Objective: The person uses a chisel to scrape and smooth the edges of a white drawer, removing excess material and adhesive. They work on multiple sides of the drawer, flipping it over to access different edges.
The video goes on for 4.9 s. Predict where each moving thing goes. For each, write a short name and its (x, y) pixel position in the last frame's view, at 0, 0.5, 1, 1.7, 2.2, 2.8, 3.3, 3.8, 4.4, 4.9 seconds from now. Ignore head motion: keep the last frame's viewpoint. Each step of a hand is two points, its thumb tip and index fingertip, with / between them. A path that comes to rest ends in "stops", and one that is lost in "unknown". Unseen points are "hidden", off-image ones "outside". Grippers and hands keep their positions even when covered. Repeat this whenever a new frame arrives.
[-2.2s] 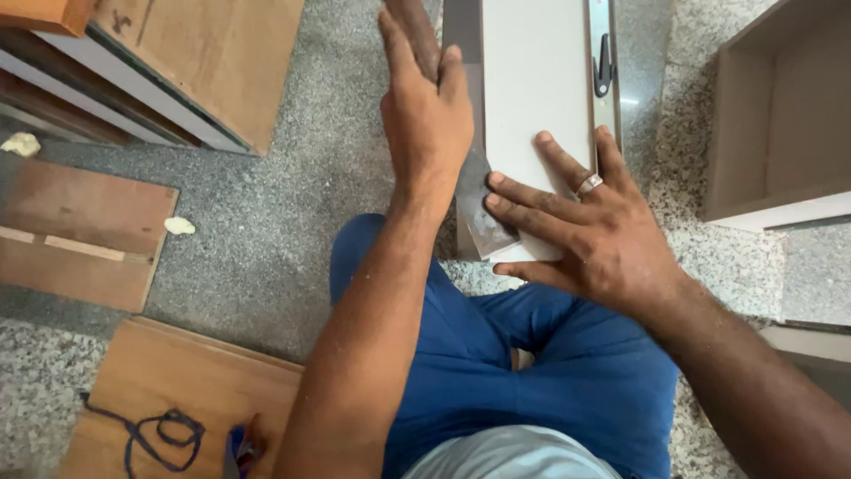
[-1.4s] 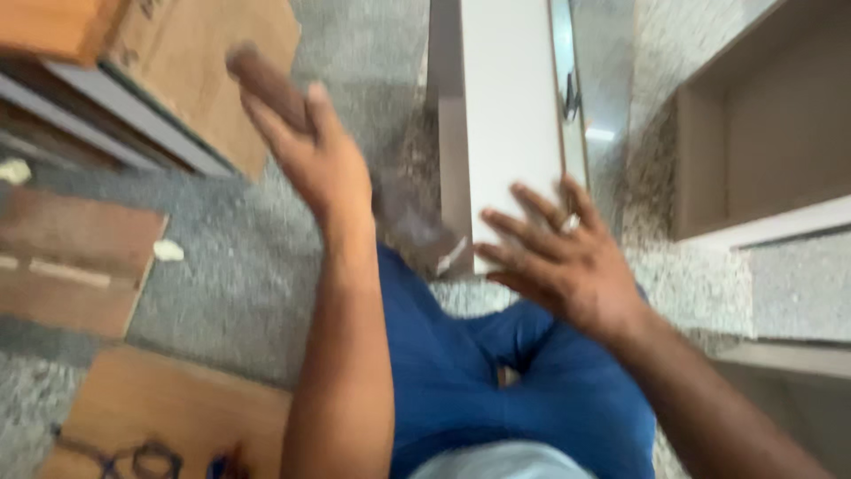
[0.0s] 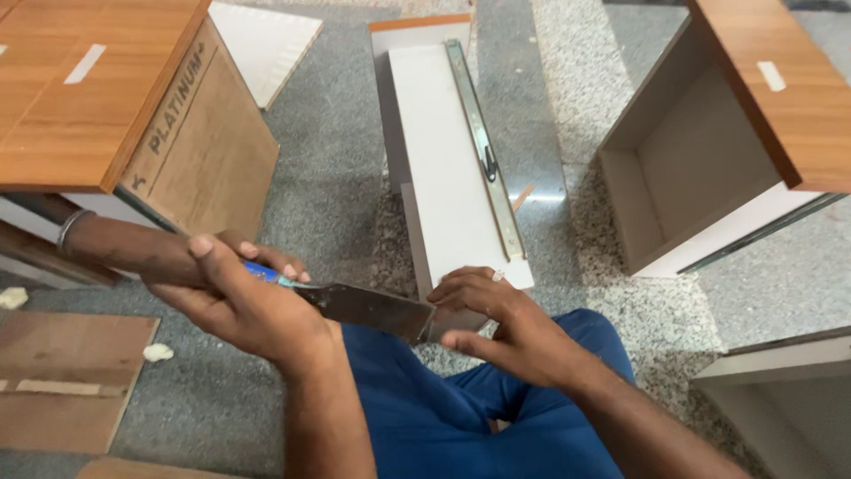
wide chisel with wooden handle: (259, 275) (346, 301) (350, 309) (354, 357) (392, 246) (389, 229) (373, 226) (351, 224) (366, 245) (458, 286)
white drawer with metal slides and wood front: (445, 166) (445, 166) (445, 166) (454, 127) (490, 99) (502, 145) (464, 186) (449, 187) (452, 165) (489, 160)
left hand: (199, 246)/(157, 242) (248, 268)/(224, 246) (365, 319)/(367, 305) (377, 346)/(377, 331) (419, 246)/(408, 244) (414, 234)/(395, 215) (384, 239)/(375, 217) (362, 236)/(354, 212) (353, 249)/(370, 228) (455, 284)/(460, 267)
right hand: (439, 346)/(437, 316) (479, 333)/(492, 357) (426, 271)/(433, 270) (463, 204)/(449, 196) (500, 79)/(507, 51) (594, 172)/(591, 145) (544, 257)/(563, 235) (516, 264)/(537, 249) (472, 321)/(471, 308) (484, 296)/(476, 274)

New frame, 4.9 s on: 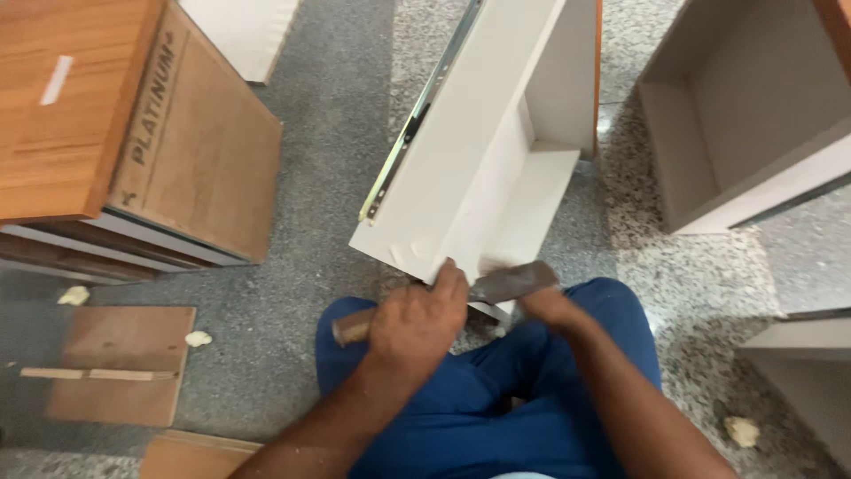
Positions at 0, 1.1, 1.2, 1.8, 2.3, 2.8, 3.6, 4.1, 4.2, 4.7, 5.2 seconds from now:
wide chisel with wooden handle: (449, 298) (462, 340) (459, 340) (440, 367) (473, 346) (417, 357) (418, 353) (425, 361) (424, 364) (433, 365) (425, 360)
white drawer with metal slides and wood front: (479, 153) (536, 182) stops
left hand: (445, 296)/(450, 278) (488, 339)/(463, 293) (487, 340)/(472, 308) (467, 375)/(457, 374) (501, 337)/(491, 334) (446, 349)/(439, 345) (452, 346)/(441, 347) (450, 354)/(450, 352) (448, 352)/(447, 355) (458, 356)/(452, 354) (456, 355)/(444, 353)
right hand: (493, 292)/(486, 267) (541, 256)/(508, 250) (535, 265)/(510, 259) (581, 282)/(559, 289) (574, 285)/(551, 277) (528, 311)/(527, 290) (519, 308)/(522, 291) (510, 317)/(530, 324) (523, 336)/(552, 350) (526, 320)/(520, 302) (529, 309)/(519, 295)

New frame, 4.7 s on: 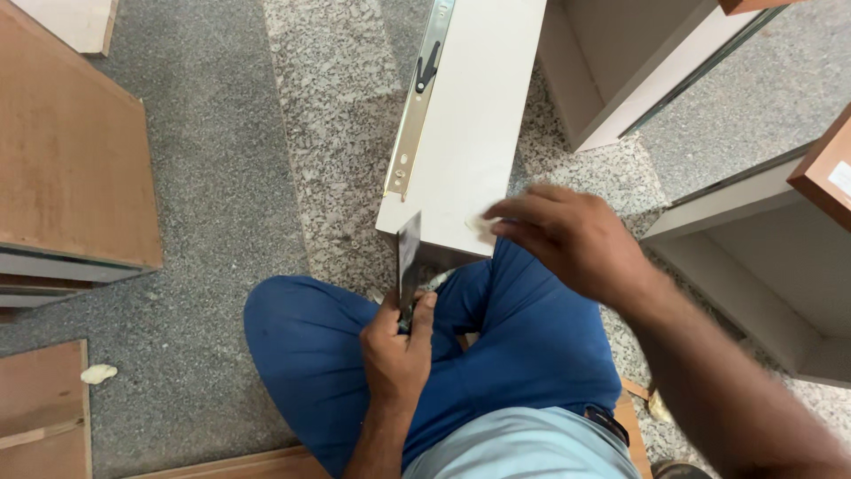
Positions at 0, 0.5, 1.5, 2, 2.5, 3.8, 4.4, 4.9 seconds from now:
wide chisel with wooden handle: (406, 313) (396, 309) (450, 331) (484, 336) (413, 103) (343, 90) (311, 135) (419, 373)
white drawer with metal slides and wood front: (472, 82) (472, 82) (472, 82) (472, 82) (493, 69) (398, 80) (389, 93) (389, 93)
left hand: (430, 296)/(422, 296) (427, 296)/(413, 297) (482, 321)/(477, 312) (504, 349)/(516, 337) (459, 102)/(411, 76) (362, 79)/(344, 105) (327, 150)/(289, 74) (425, 416)/(419, 366)
right hand: (499, 234)/(487, 219) (494, 228)/(481, 216) (496, 321)/(497, 306) (518, 273)/(509, 287) (549, 155)/(527, 157) (438, 36)/(393, 41) (459, 164)/(445, 156) (468, 220)/(436, 219)

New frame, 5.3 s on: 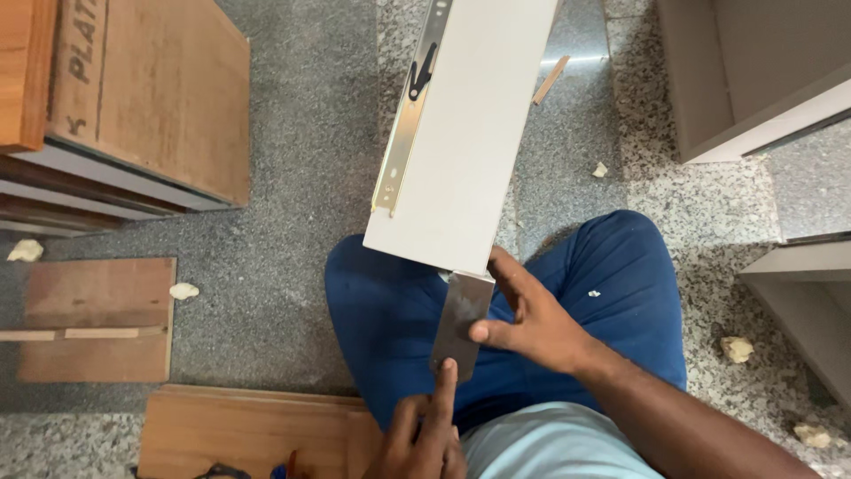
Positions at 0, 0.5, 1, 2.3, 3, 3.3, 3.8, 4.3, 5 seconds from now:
wide chisel with wooden handle: (448, 379) (459, 383) (462, 378) (447, 373) (466, 358) (474, 325) (462, 327) (448, 333) (492, 221)
left hand: (446, 436)/(447, 372) (463, 440)/(462, 380) (462, 431)/(463, 370) (458, 446)/(451, 386) (476, 430)/(469, 368) (487, 407)/(473, 335) (464, 396)/(459, 345) (447, 403)/(446, 348) (507, 292)/(490, 218)
right hand: (472, 335)/(467, 245) (470, 310)/(469, 242) (468, 293)/(460, 251) (441, 288)/(437, 265) (434, 251)/(425, 257) (422, 272)/(433, 255) (428, 286)/(439, 264) (434, 283)/(435, 272) (441, 284)/(437, 278)

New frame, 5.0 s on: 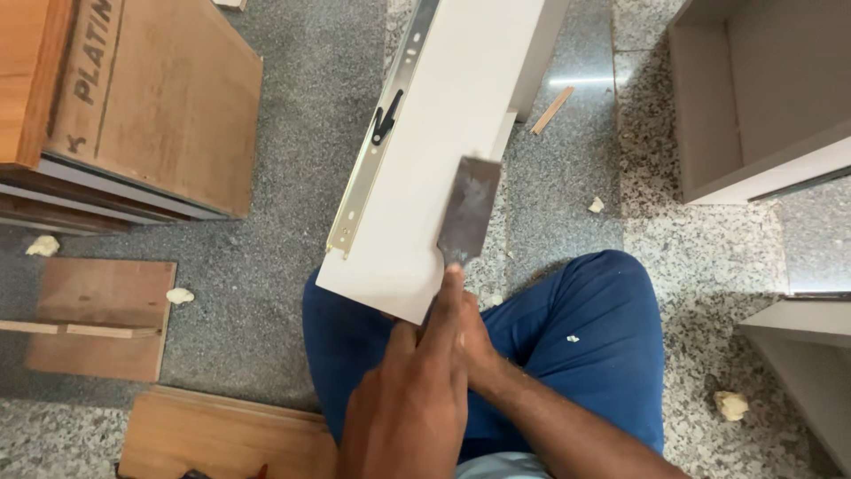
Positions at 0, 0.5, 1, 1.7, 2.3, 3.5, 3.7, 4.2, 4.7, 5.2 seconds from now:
wide chisel with wooden handle: (453, 270) (433, 277) (451, 202) (500, 67) (519, 16) (445, 296) (407, 312) (518, 68) (507, 93) (518, 113)
white drawer with metal slides and wood front: (445, 122) (439, 117) (435, 113) (438, 115) (435, 112) (436, 129) (436, 129) (419, 130) (445, 125) (449, 123)
left hand: (462, 345)/(454, 265) (440, 360)/(426, 284) (457, 257)/(447, 189) (496, 116)/(490, 53) (520, 66)/(508, 4) (423, 337)/(421, 280) (381, 352)/(385, 305) (381, 164)/(367, 98) (402, 193)/(358, 122) (404, 186)/(366, 127)
right hand: (418, 317)/(416, 310) (403, 314)/(398, 299) (436, 284)/(444, 197) (435, 296)/(418, 246) (430, 295)/(422, 234) (619, 166)/(585, 178) (587, 206)/(591, 188) (505, 97)/(496, 111) (478, 128)/(493, 124) (463, 158)/(515, 109)

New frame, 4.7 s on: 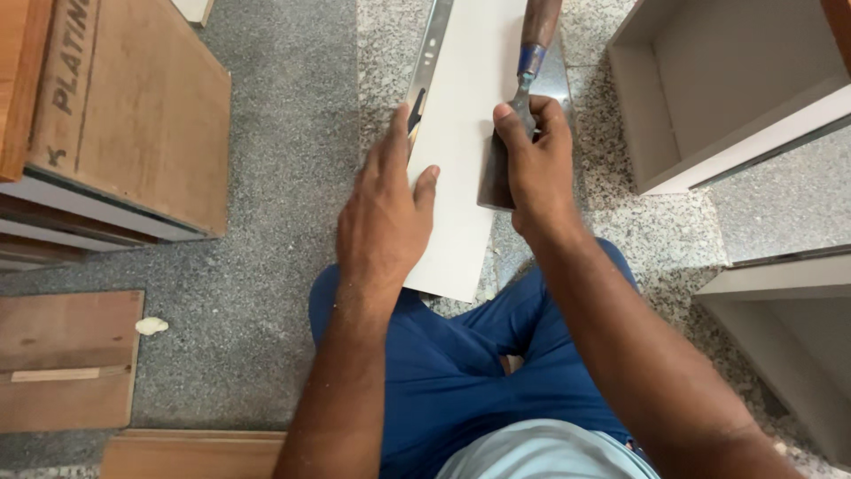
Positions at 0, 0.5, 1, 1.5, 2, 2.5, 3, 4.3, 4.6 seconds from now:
wide chisel with wooden handle: (525, 80) (536, 97) (530, 126) (522, 143) (521, 147) (517, 150) (517, 152) (551, 160) (633, 151)
white drawer with metal slides and wood front: (463, 113) (466, 112) (468, 117) (466, 123) (466, 125) (468, 128) (471, 131) (465, 125) (457, 128)
left hand: (437, 171)/(395, 105) (437, 166)/(399, 111) (440, 159)/(401, 103) (415, 147)/(407, 105) (413, 146)/(407, 106) (412, 144)/(405, 102) (409, 155)/(407, 97) (411, 134)/(400, 94) (412, 152)/(397, 115)
right hand: (501, 112)/(510, 110) (490, 138)/(528, 96) (479, 170)/(519, 124) (471, 190)/(513, 139) (469, 194)/(508, 145) (466, 200)/(507, 150) (469, 203)/(510, 154) (511, 212)/(553, 156) (577, 205)/(620, 143)

